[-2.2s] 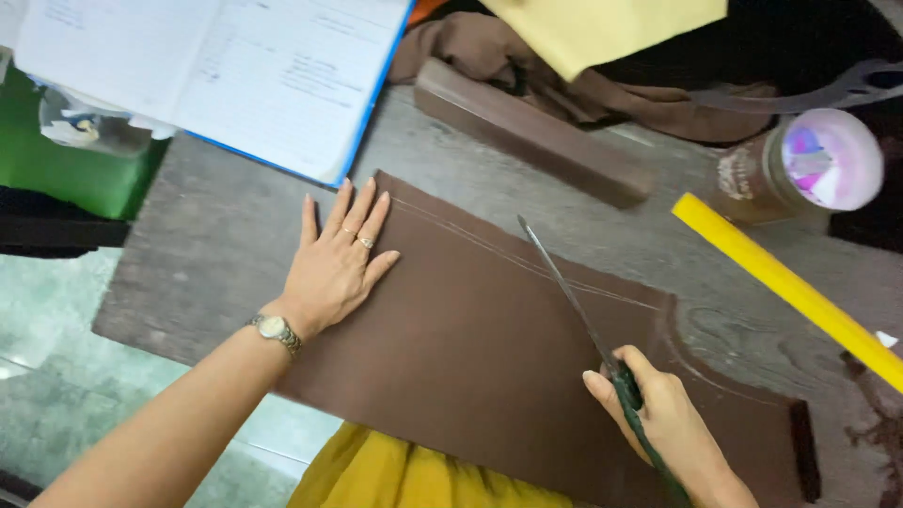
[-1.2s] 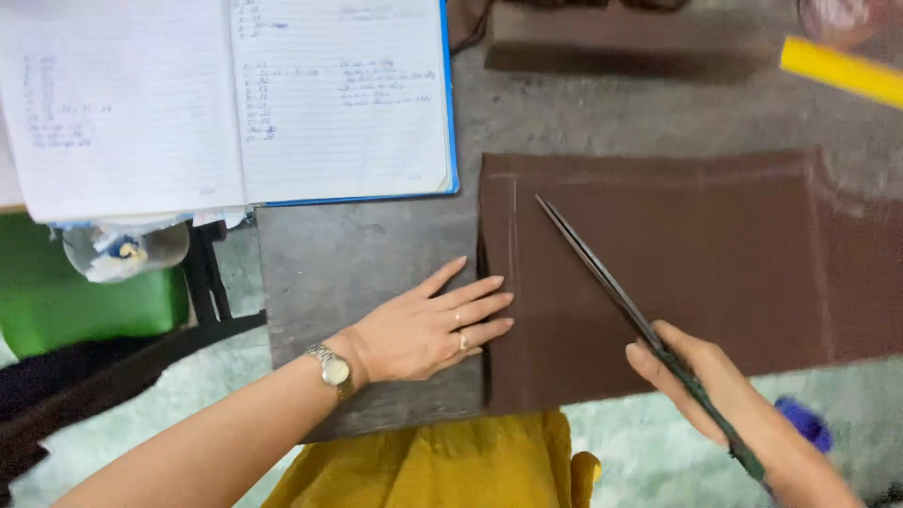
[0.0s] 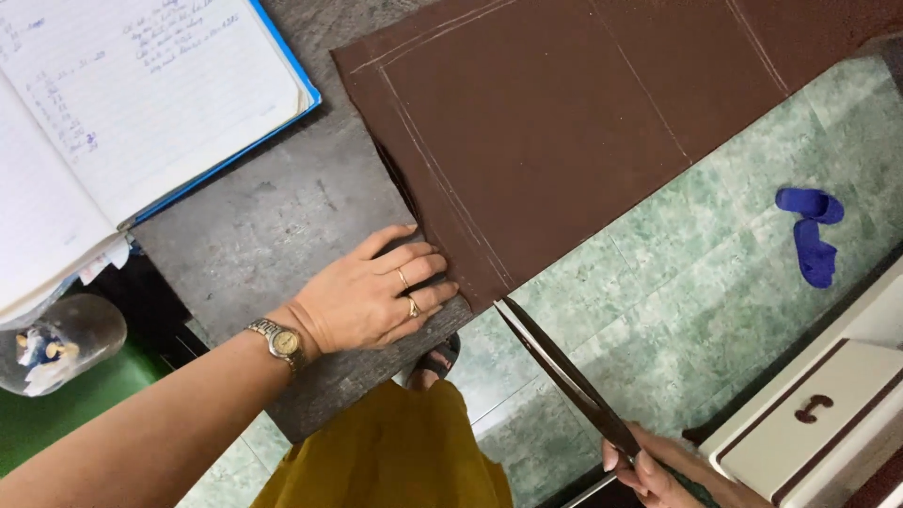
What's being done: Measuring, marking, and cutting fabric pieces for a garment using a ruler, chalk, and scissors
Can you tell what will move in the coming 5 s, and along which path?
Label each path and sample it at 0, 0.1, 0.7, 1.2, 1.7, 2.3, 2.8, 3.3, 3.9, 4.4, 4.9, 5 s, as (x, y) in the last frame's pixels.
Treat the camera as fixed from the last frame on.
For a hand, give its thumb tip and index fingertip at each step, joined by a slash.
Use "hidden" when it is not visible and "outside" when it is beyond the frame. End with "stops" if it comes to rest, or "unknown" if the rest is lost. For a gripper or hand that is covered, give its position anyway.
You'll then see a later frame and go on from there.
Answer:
large tailor's scissors with green handles: (604, 421) (601, 423) (555, 405) (553, 402) (558, 408) (541, 382) (539, 385) (513, 350) (511, 347) (499, 322) (477, 293) (473, 288)
left hand: (433, 315)/(456, 286) (432, 316)/(456, 287) (425, 324)/(453, 294) (425, 326)/(453, 295) (431, 320)/(444, 296) (436, 321)/(432, 302) (390, 242)/(416, 213) (379, 245)/(401, 214) (382, 232)/(391, 212) stops
right hand: (640, 436)/(609, 470) (635, 444)/(600, 473) (561, 419)/(554, 455) (533, 413)/(519, 411) (577, 450)/(564, 403) (586, 428)/(553, 393) (561, 447)/(549, 394) (521, 469)/(509, 373) (513, 459)/(504, 358) (509, 426)/(495, 336) (490, 395)/(492, 312) (474, 406)/(487, 303)

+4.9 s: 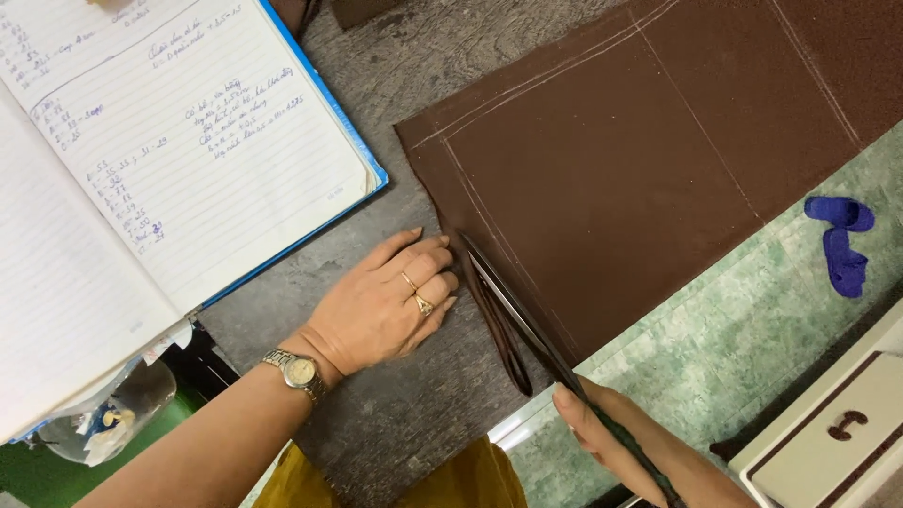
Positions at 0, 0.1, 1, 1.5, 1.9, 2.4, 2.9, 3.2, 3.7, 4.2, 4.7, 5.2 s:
large tailor's scissors with green handles: (559, 370) (557, 367) (548, 353) (542, 342) (535, 336) (521, 319) (510, 300) (501, 290) (505, 293) (490, 274) (483, 271) (514, 270)
left hand: (457, 301)/(456, 280) (456, 301)/(455, 281) (443, 258)/(436, 220) (439, 241)/(425, 228) (441, 225)/(425, 239) (442, 229)/(424, 235) (434, 230)/(425, 233) (433, 230)/(424, 234) (432, 228)/(424, 232) (433, 230)/(425, 234) (430, 227)/(423, 233) (428, 236)/(418, 240)
right hand: (596, 500)/(569, 382) outside/(564, 375) (573, 473)/(547, 370) (545, 392)/(551, 402) (524, 343)/(543, 391) (503, 330)/(541, 375) (505, 307)/(527, 358) (489, 301)/(517, 353) (508, 321)/(499, 316) (483, 279)/(506, 339) (483, 276)/(502, 339) (521, 278)/(532, 344)

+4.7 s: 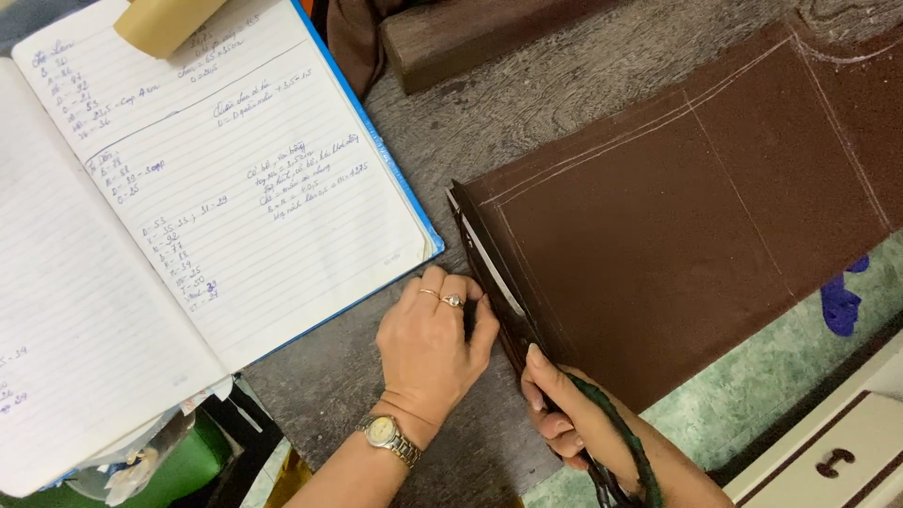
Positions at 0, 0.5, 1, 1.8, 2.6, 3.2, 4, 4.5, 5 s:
large tailor's scissors with green handles: (526, 336) (557, 337) (563, 396) (524, 353) (521, 346) (519, 346) (516, 366) (512, 369) (620, 391)
narrow brown fabric strip: (504, 333) (504, 333) (504, 333) (492, 320) (489, 313) (487, 310) (490, 308) (491, 307) (507, 332)
left hand: (480, 294)/(472, 299) (476, 301)/(467, 306) (464, 258)/(469, 250) (454, 192)/(450, 185) (449, 184)/(452, 180) (444, 174)/(451, 179) (431, 196)/(431, 207) (437, 210)/(434, 209) (486, 334)/(472, 352)
right hand: (527, 343)/(543, 406) (565, 347)/(572, 413) (575, 405)/(568, 466) (535, 359)/(537, 424) (531, 350)/(540, 416) (521, 351)/(546, 413) (519, 363)/(531, 431) (519, 363)/(527, 430) (624, 396)/(615, 462)

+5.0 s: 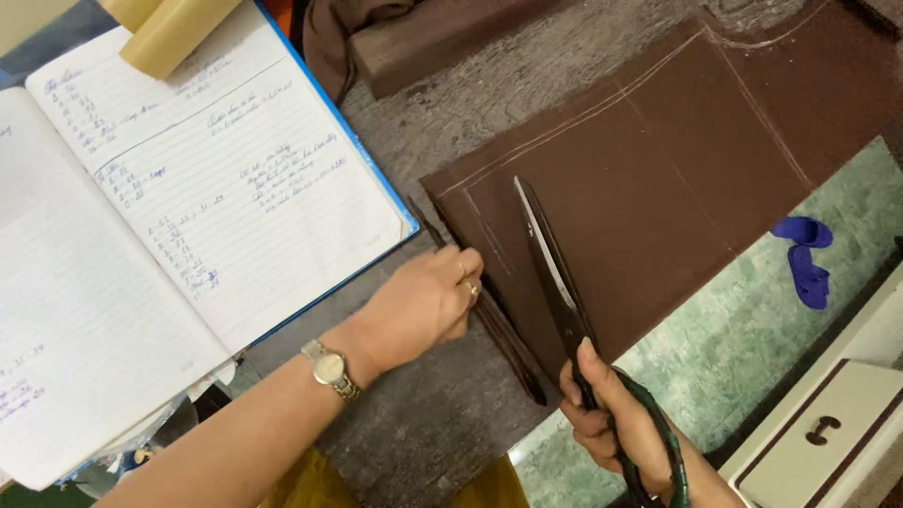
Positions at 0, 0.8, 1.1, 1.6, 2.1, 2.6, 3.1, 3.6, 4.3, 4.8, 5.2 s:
large tailor's scissors with green handles: (573, 327) outside outside outside outside outside outside outside stops
narrow brown fabric strip: (487, 313) outside outside outside hidden hidden hidden hidden hidden hidden hidden
left hand: (459, 300)/(447, 315) outside outside outside outside outside outside (819, 97)/(805, 105) (700, 184)/(688, 186) (748, 154)/(732, 158) (809, 108)/(811, 76)
right hand: (583, 339)/(581, 401) (893, 246)/(886, 303) outside outside outside outside outside outside outside outside outside

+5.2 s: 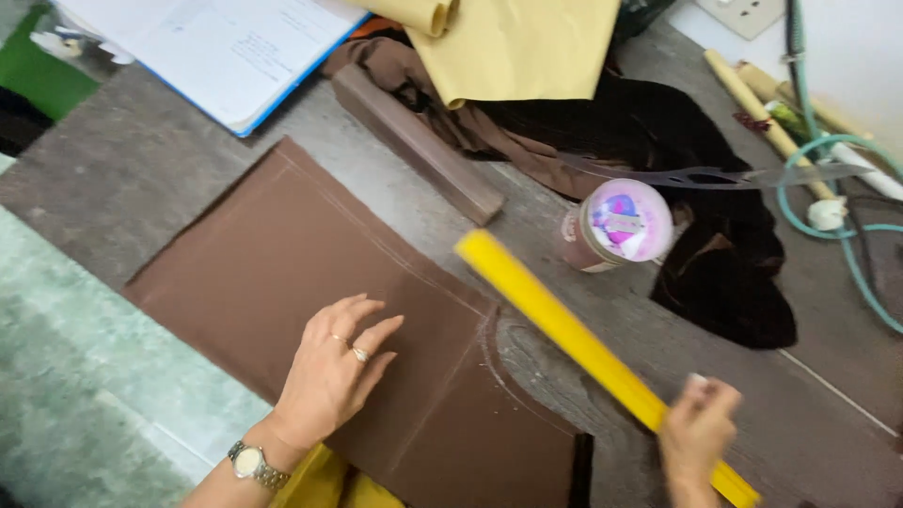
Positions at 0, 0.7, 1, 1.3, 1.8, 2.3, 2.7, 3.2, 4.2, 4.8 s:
yellow ruler: (618, 378) (335, 397) (322, 405) (333, 399) (336, 397) (335, 399) (325, 390) (277, 349) (114, 332) (135, 362)
small white chalk piece: (697, 382) (516, 302) (508, 291) (508, 291) (508, 291) (508, 291) (508, 291) (508, 291) hidden hidden
purple tailor's chalk: (619, 237) (619, 237) (619, 237) (619, 237) (619, 237) (625, 224) (643, 214) (632, 192) (292, 125) (292, 110)
left hand: (392, 351)/(400, 321) (324, 424)/(344, 373) (308, 430)/(325, 381) (318, 420)/(336, 374) (329, 418)/(342, 369) (329, 420)/(341, 372) (319, 412)/(327, 365) (298, 366)/(286, 325) (214, 310)/(221, 266) (237, 350)/(248, 308)
right hand: (696, 383)/(702, 390) (515, 304)/(525, 311) (639, 222)/(638, 218) (658, 216)/(646, 204) (646, 223)/(644, 217) (624, 239)/(637, 222) (634, 222)/(645, 222) (631, 201)/(640, 200) (291, 129)/(298, 122) (292, 111)/(298, 107)

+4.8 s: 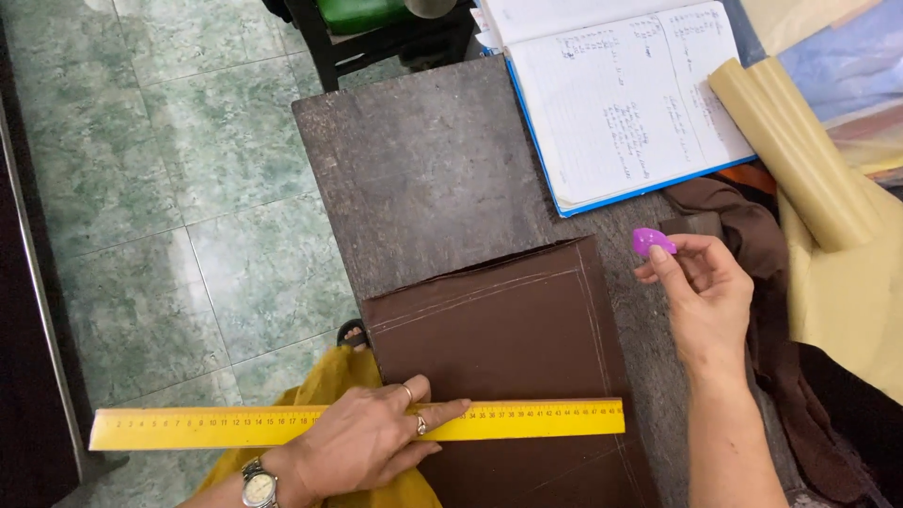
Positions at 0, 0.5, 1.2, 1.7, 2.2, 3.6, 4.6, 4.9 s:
yellow ruler: (360, 423) (335, 364) (338, 361) (330, 363) (330, 363) (326, 361) (324, 362) (300, 378)
purple tailor's chalk: (652, 243) (647, 239) (603, 240) (572, 269) (591, 266) (531, 258) (608, 237) (573, 237)
left hand: (439, 447)/(464, 399) (437, 359)/(452, 309) (440, 350)/(457, 305) (440, 347)/(456, 303) (436, 346)/(456, 302) (439, 343)/(457, 299) (427, 359)/(447, 312) (384, 373)/(402, 321)
right hand: (655, 248)/(663, 245) (651, 245)/(659, 242) (607, 248)/(611, 240) (581, 269)/(575, 269) (598, 267)/(596, 262) (537, 264)/(539, 267) (618, 237)/(613, 234) (586, 238)/(578, 236)

